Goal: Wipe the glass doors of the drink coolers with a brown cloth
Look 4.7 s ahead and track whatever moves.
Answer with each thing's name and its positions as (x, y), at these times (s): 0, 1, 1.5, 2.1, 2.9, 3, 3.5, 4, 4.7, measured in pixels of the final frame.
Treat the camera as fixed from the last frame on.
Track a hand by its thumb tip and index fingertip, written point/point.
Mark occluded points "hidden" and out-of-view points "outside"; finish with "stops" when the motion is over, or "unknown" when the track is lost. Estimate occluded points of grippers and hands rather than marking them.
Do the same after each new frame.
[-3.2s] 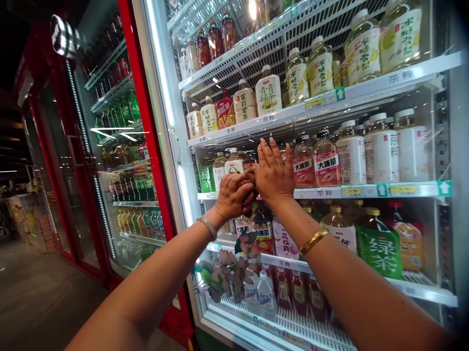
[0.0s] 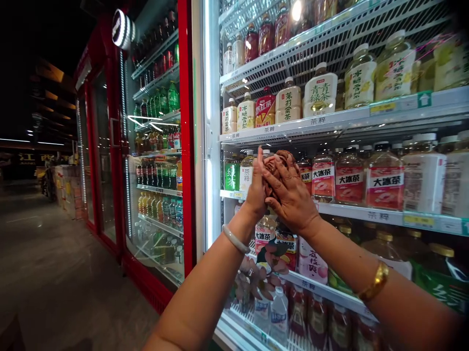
brown cloth: (279, 171) (281, 172) (318, 173) (330, 216) (306, 227) (297, 226) (297, 237) (317, 243) (307, 255)
left hand: (260, 170)/(263, 145) (267, 183)/(265, 163) (302, 189)/(301, 164) (298, 225)/(299, 204) (287, 241)/(282, 223) (286, 241)/(282, 223) (282, 246)/(277, 227) (284, 245)/(278, 227) (286, 247)/(280, 227)
right hand: (265, 198)/(264, 171) (277, 188)/(271, 185) (313, 192)/(307, 186) (327, 237)/(317, 230) (298, 241)/(295, 225) (293, 246)/(287, 232) (292, 252)/(290, 239) (308, 256)/(304, 243) (302, 268)/(296, 262)

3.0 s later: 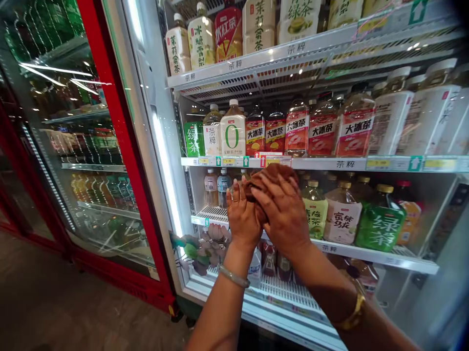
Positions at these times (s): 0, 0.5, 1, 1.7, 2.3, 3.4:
brown cloth: (270, 183) (270, 195) (291, 198) (280, 213) (282, 211) (288, 219)
right hand: (265, 206)/(258, 191) (264, 213)/(262, 198) (280, 213)/(277, 200) (274, 226)/(268, 222) (274, 227)/(270, 222) (285, 236)/(280, 232)

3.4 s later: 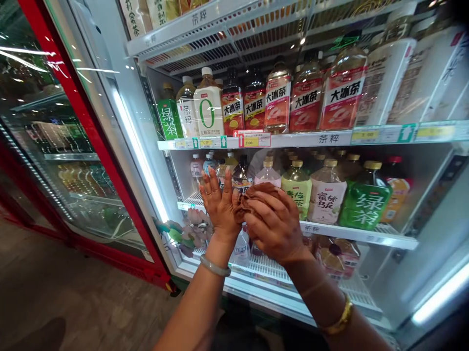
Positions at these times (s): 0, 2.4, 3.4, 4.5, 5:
brown cloth: (256, 201) (325, 197) (340, 204) (412, 204) (430, 211)
left hand: (235, 191)/(226, 170) (284, 194)/(274, 173) (320, 223)/(321, 197) (338, 222)/(344, 191) (358, 232)/(364, 196)
right hand: (252, 219)/(247, 215) (311, 207)/(302, 203) (330, 217)/(330, 214) (388, 217)/(392, 209) (406, 218)/(415, 209)

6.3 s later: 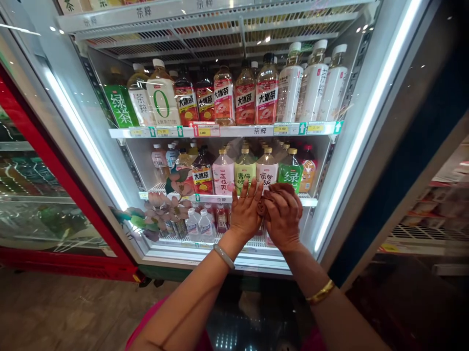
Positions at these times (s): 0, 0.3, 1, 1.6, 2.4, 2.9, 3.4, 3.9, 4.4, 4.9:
brown cloth: (277, 198) (310, 189) (277, 188) (275, 190) (261, 196) (256, 188) (224, 187) (194, 179) (178, 175) (188, 177)
left hand: (260, 204)/(261, 183) (247, 208)/(250, 189) (246, 212)/(245, 192) (236, 204)/(232, 185) (235, 207)/(235, 185) (248, 230)/(237, 203) (233, 205)/(214, 186) (198, 190)/(201, 170) (191, 185)/(182, 171) (200, 189)/(196, 174)
right hand: (270, 205)/(267, 198) (304, 189)/(309, 182) (267, 197)/(266, 187) (268, 194)/(267, 184) (257, 200)/(249, 195) (241, 201)/(239, 188) (230, 212)/(221, 188) (252, 187)/(247, 167) (250, 192)/(247, 172) (250, 194)/(247, 177)

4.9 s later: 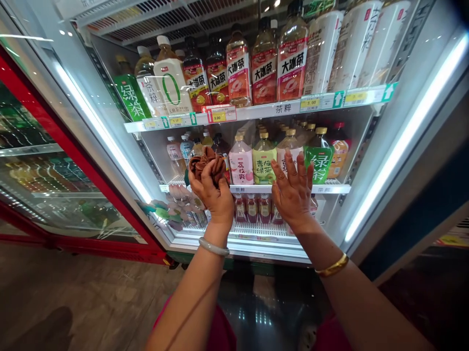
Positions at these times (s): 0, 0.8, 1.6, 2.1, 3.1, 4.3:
brown cloth: (207, 166) (225, 174) (263, 192) (257, 187) (246, 188) (261, 185)
left hand: (221, 178)/(216, 162) (235, 185)/(233, 172) (267, 200)/(275, 191) (262, 193)/(270, 185) (252, 197)/(257, 189) (264, 194)/(272, 184)
right hand: (275, 182)/(274, 161) (279, 178)/(285, 156) stops

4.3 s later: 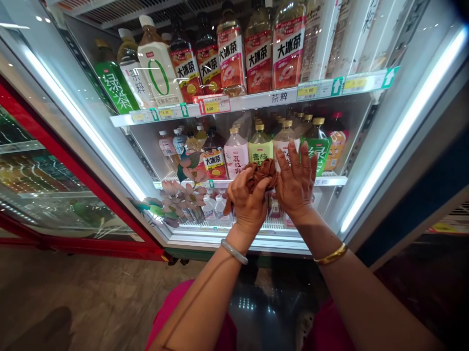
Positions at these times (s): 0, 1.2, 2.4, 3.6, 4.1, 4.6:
brown cloth: (256, 178) (276, 176) (281, 167) (275, 161) (281, 164) (286, 156)
left hand: (260, 188)/(267, 178) (274, 185)/(284, 176) (287, 179)/(293, 167) (278, 174)/(285, 164) (283, 178)/(293, 165) (285, 168)/(290, 150)
right hand: (278, 173)/(278, 151) (317, 161)/(316, 138) (325, 162)/(333, 137) (325, 164)/(334, 138) (328, 164)/(336, 138) (277, 198)/(292, 174)

